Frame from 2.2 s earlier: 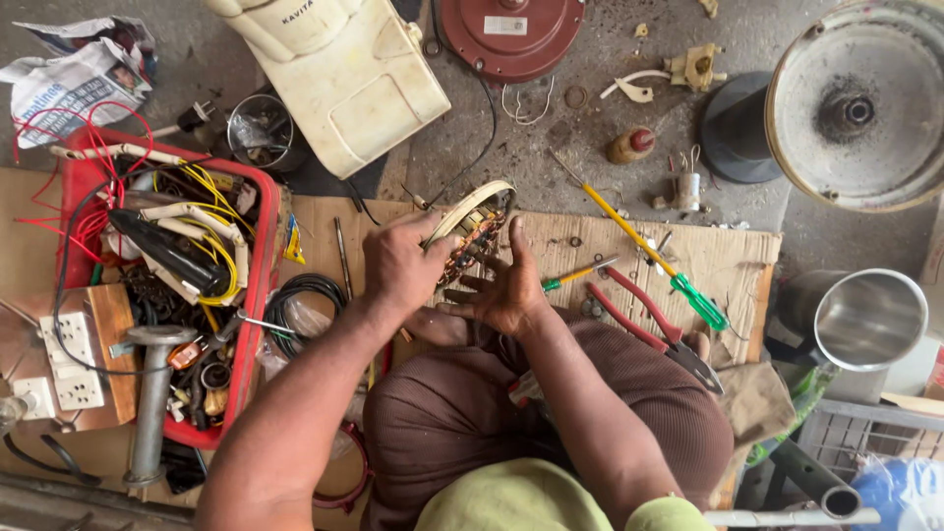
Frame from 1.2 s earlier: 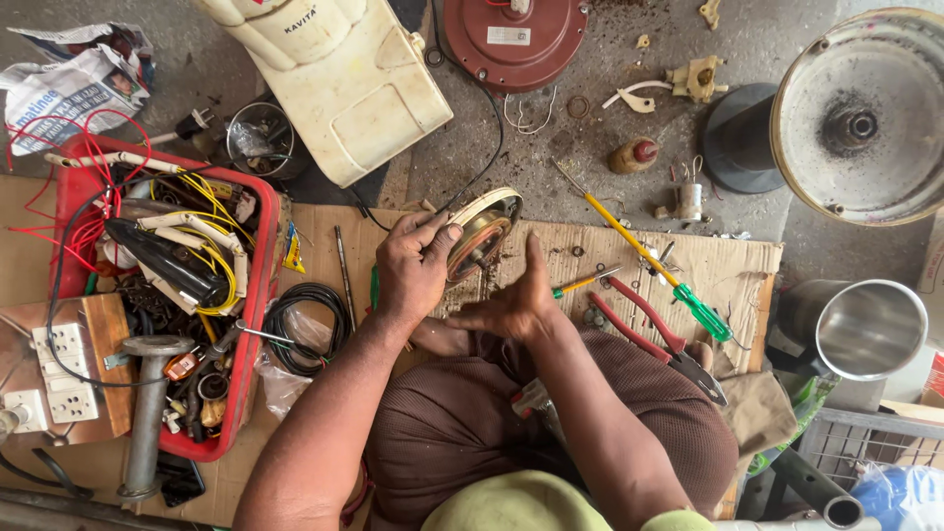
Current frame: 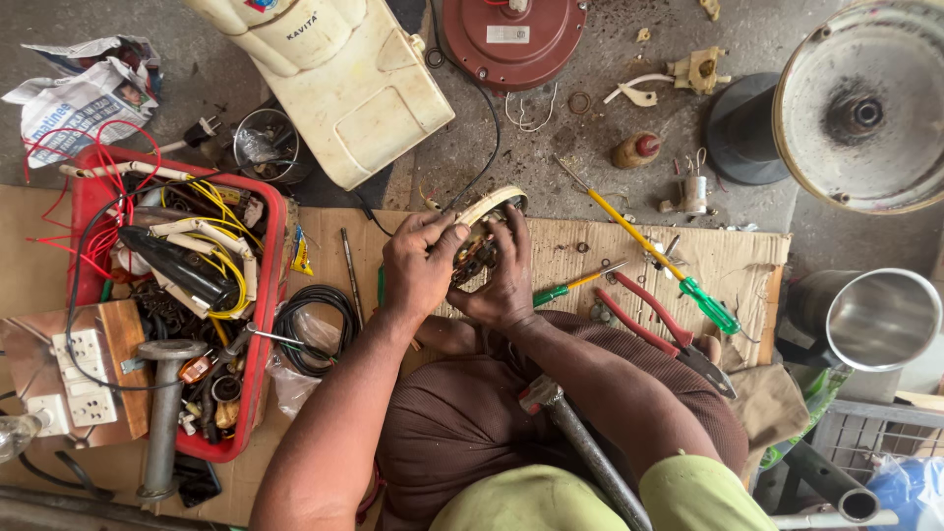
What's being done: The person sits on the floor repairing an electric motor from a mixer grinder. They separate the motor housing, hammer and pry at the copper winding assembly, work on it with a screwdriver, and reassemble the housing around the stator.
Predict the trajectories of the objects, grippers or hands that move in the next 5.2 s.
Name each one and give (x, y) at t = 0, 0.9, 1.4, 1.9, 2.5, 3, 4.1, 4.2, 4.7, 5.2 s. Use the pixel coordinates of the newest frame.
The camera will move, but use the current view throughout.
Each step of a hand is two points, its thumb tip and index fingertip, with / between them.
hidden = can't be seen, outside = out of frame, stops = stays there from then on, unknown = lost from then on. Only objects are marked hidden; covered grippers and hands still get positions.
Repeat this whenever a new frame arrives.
cream motor housing with copper-wound stator: (481, 236) (491, 250) (495, 252) (480, 257) (478, 260) (475, 259) (483, 262) (478, 260) (468, 254) (496, 252)
left hand: (461, 228)/(454, 213) (475, 233)/(465, 221) (481, 231)/(471, 222) (455, 228)/(452, 227) (447, 232)/(449, 237) (446, 232)/(443, 236) (474, 233)/(454, 238) (466, 230)/(452, 230) (462, 224)/(452, 240) (486, 217)/(480, 239)
right hand: (450, 268)/(516, 210) (544, 358)/(543, 348) (553, 333)/(588, 287) (543, 349)/(553, 313) (550, 336)/(571, 300) (540, 341)/(554, 338) (540, 343)/(547, 333) (541, 342)/(547, 333) (549, 330)/(549, 318) (562, 264)/(567, 252)

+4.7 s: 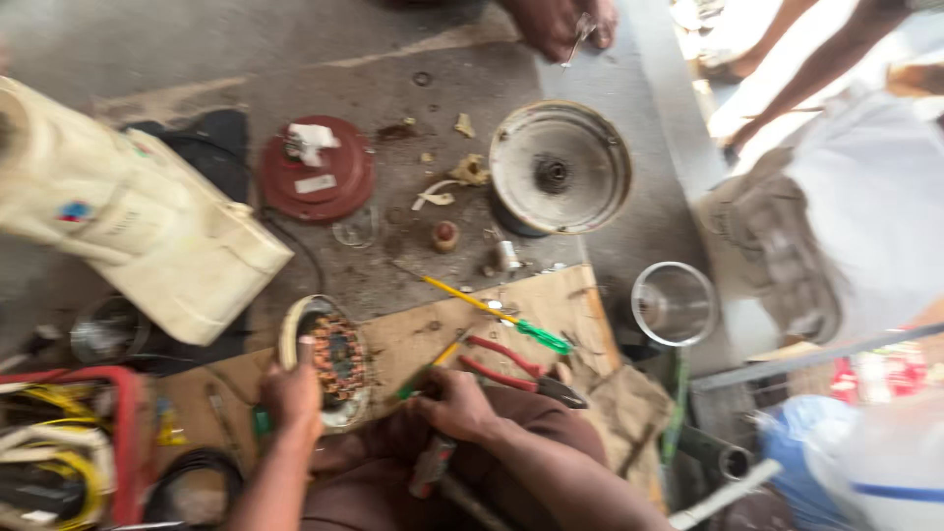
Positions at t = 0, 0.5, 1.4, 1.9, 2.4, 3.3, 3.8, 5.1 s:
cream motor housing with copper-wound stator: (329, 360) (342, 347) (334, 321) (335, 343) stops
left hand: (312, 335)/(313, 353) (318, 319)/(328, 341) (317, 288)/(321, 326) (320, 297)/(318, 324) (325, 296)/(328, 332) (327, 298)/(328, 328) (326, 297)/(327, 318) (350, 314)/(333, 309)
right hand: (415, 401)/(414, 390) (405, 338)/(418, 328) (364, 320)/(374, 338) outside/(373, 504) (419, 513)/(399, 494) (418, 514)/(397, 494) (416, 510)/(394, 490) (413, 412)/(420, 387)

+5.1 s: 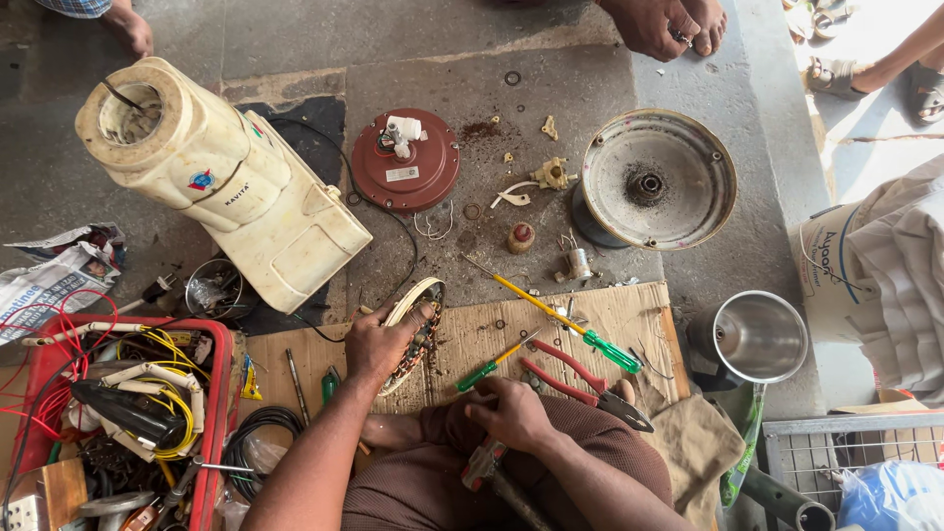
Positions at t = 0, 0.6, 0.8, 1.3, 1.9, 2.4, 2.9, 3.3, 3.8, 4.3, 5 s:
cream motor housing with copper-wound stator: (411, 333) (414, 334) (415, 333) (413, 332) (417, 329) (419, 332) (450, 376) (394, 410) (418, 389) (478, 300) (475, 271)
left hand: (425, 307)/(407, 299) (414, 311)/(397, 305) (410, 312)/(400, 305) (411, 312)/(398, 308) (377, 292)/(401, 301) (400, 334)/(400, 322) (346, 373)/(364, 359) (343, 398)/(382, 365) (335, 378)/(384, 343) (407, 295)/(434, 295) (415, 278)/(439, 287)
right hand: (471, 410)/(480, 387) (479, 394)/(504, 349) (479, 395)/(505, 349) (475, 397)/(483, 364) (500, 361)/(494, 359) (504, 333)/(473, 353) (541, 329)/(477, 333) (467, 350)/(450, 330) (468, 341)/(450, 335) (472, 285)/(464, 277) (481, 264)/(479, 250)

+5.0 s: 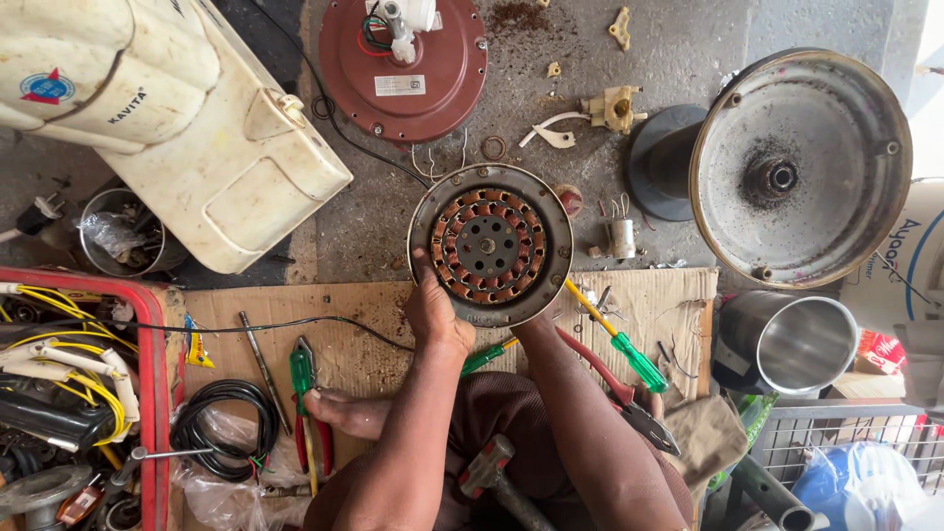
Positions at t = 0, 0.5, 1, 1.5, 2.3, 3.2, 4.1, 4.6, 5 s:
small oil bottle with red cap: (568, 199) (568, 199) (601, 177) stops
left hand: (412, 253)/(440, 255) (413, 248)/(440, 256) (415, 253)/(443, 260) (417, 254)/(443, 257) (417, 256)/(440, 254) (430, 257)/(445, 253) (420, 254)/(438, 252) (424, 249)/(442, 247) (419, 245)/(430, 236)
right hand: (498, 238)/(496, 215) (499, 247)/(498, 220) (497, 259)/(496, 226) (494, 271)/(495, 242) (502, 264)/(504, 250) (562, 251)/(573, 222) (549, 246)/(565, 212) stops

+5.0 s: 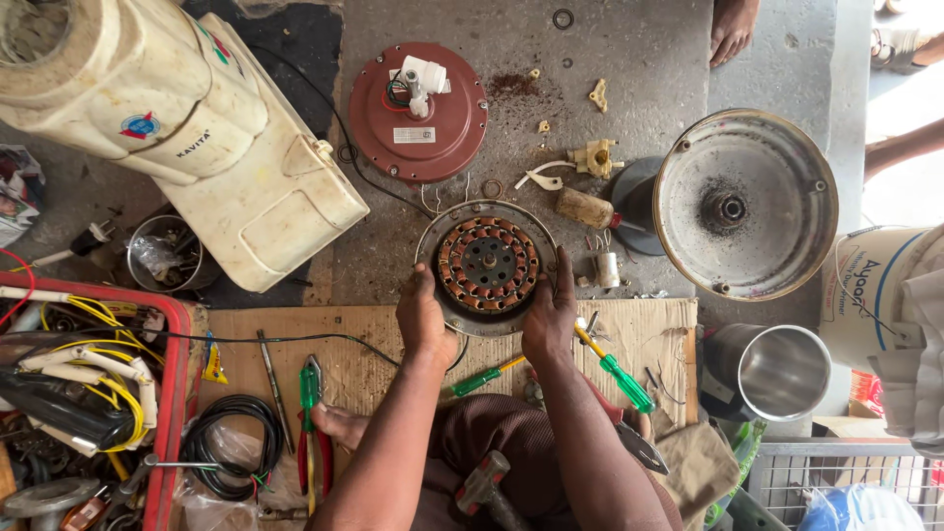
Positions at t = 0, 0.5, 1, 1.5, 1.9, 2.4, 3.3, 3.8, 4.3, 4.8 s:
cream motor housing with copper-wound stator: (487, 267) (486, 271) (486, 271) (448, 298) (481, 359) (480, 378) (395, 412) (405, 387) (433, 291) (423, 277)
left hand: (423, 270)/(433, 264) (433, 285)/(436, 274) (424, 275)/(434, 273) (480, 328)/(453, 354) (525, 418)/(543, 315) (530, 416)/(511, 305) (356, 435)/(345, 401) (369, 370)/(380, 362) (410, 281)/(359, 275) (381, 275)/(364, 247)
right hand: (543, 276)/(559, 247) (544, 279)/(558, 245) (543, 278)/(555, 247) (464, 324)/(459, 287) (393, 370)/(364, 344) (386, 398)/(353, 374) (439, 348)/(422, 322) (469, 385)/(456, 373) (440, 389)/(443, 366) (440, 397)/(443, 374)

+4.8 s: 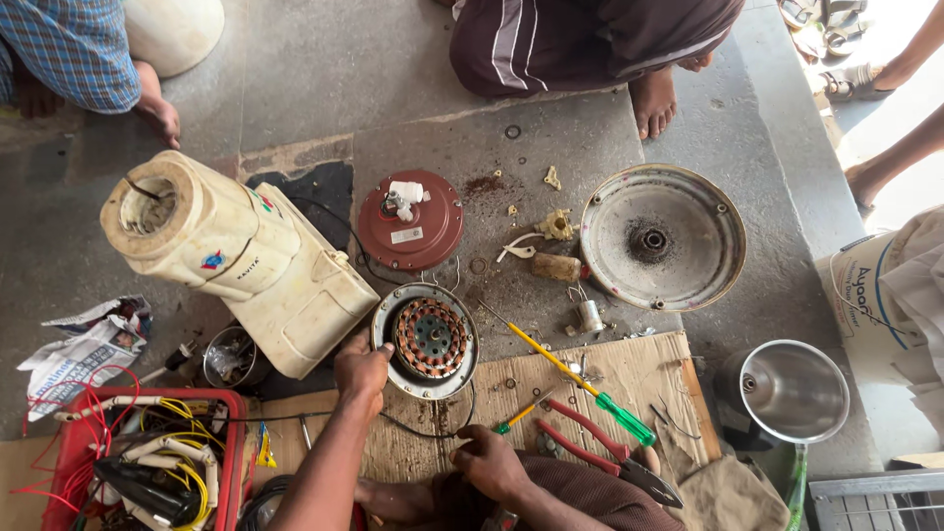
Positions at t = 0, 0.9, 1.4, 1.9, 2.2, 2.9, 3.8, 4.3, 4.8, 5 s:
left hand: (391, 345)/(377, 325) (404, 500)/(389, 483) (401, 497)/(392, 488) (474, 524)/(463, 483) (475, 515)/(462, 482) (464, 513)/(456, 489) (466, 514)/(458, 492) (464, 505)/(457, 491) (451, 494)/(453, 492) (455, 503)/(455, 491)
right hand: (456, 456)/(461, 435) (482, 455)/(480, 449) (481, 456)/(481, 450) (465, 509)/(464, 491) (468, 493)/(469, 478) (459, 507)/(457, 485) (463, 509)/(467, 492) (462, 502)/(477, 491) (450, 498)/(470, 486) (463, 494)/(470, 478)

